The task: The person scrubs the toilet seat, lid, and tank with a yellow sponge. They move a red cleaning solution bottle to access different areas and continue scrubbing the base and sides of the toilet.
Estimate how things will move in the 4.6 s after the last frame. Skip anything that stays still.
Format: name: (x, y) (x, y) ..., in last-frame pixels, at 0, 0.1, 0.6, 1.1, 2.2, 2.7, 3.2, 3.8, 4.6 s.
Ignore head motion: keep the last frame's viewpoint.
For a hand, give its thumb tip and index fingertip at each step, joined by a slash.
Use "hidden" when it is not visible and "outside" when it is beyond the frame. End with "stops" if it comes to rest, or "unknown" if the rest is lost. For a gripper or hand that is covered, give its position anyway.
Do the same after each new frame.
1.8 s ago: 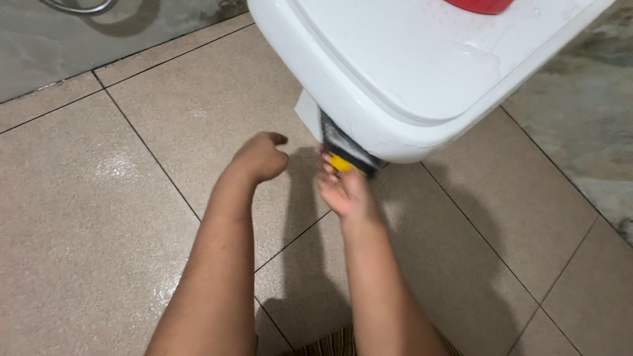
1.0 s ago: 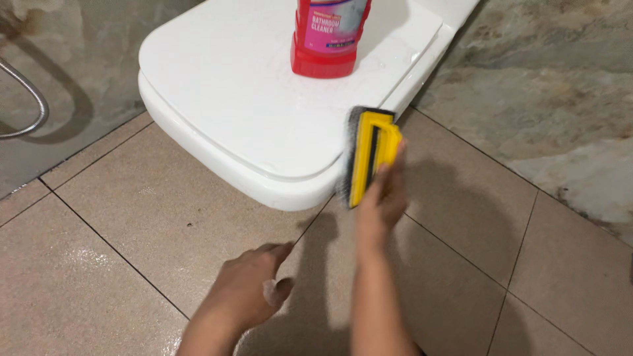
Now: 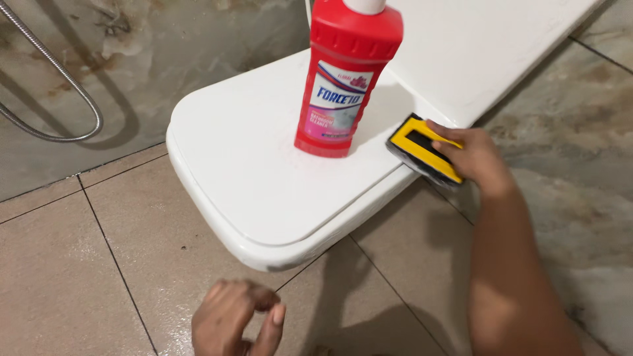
yellow and black scrubbing sponge with handle: (425, 151) (403, 131) (402, 152) (364, 221) (384, 206) (342, 239) (287, 206) (216, 48) hidden
left hand: (274, 298)/(272, 306) (290, 318)/(282, 321) (358, 275)/(326, 228) (311, 308)/(273, 265) (323, 347)/(289, 297) (324, 354)/(289, 302) (239, 325)/(208, 286) outside unknown
right hand: (431, 144)/(430, 125) (406, 124)/(407, 104) (406, 144)/(410, 118) (376, 224)/(373, 201) (393, 223)/(403, 200) (349, 255)/(359, 222) (288, 195)/(284, 169) (219, 23)/(275, 3) unknown

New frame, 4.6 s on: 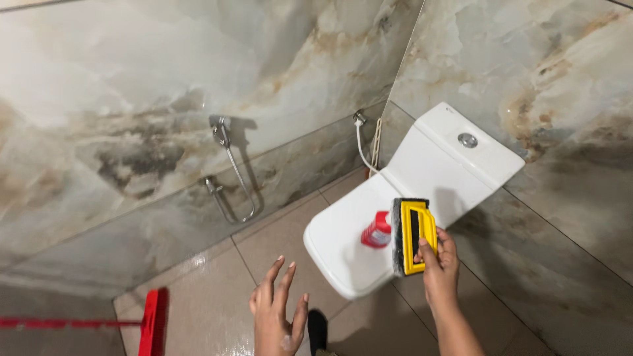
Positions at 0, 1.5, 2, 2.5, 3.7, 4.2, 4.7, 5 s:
yellow and black scrubbing sponge with handle: (414, 235) (339, 209) (319, 224) (369, 181) (365, 151) (411, 144) (417, 150) (397, 166)
left hand: (304, 298)/(292, 267) (313, 217)/(312, 207) (300, 221)/(298, 210) (296, 230)/(295, 217) (349, 159)/(349, 161) (340, 168)/(338, 171) (348, 167)/(346, 170) (350, 168)/(348, 170)
right hand: (422, 240)/(430, 228) (338, 213)/(337, 207) (317, 227)/(320, 222) (363, 184)/(366, 176) (357, 159)/(362, 150) (397, 145)/(402, 148) (402, 152)/(412, 146) (384, 165)/(392, 162)

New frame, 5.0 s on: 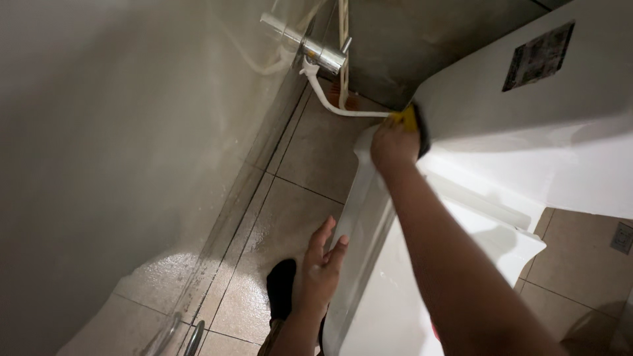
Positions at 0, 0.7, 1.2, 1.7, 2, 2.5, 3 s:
yellow and black scrubbing sponge with handle: (411, 128) (334, 226) (330, 233) (353, 236) (358, 184) (337, 268) (352, 208)
left hand: (345, 238)/(331, 220) (324, 219)/(324, 224) (318, 226)/(316, 230) (345, 230)/(342, 232) (350, 177)/(347, 168) (331, 259)/(327, 247) (340, 205)/(338, 193)
right hand: (380, 139)/(392, 119) (365, 241)/(357, 231) (385, 238)/(416, 190) (388, 233)/(420, 180) (388, 235)/(416, 187) (395, 237)/(419, 188) (389, 236)/(409, 184)

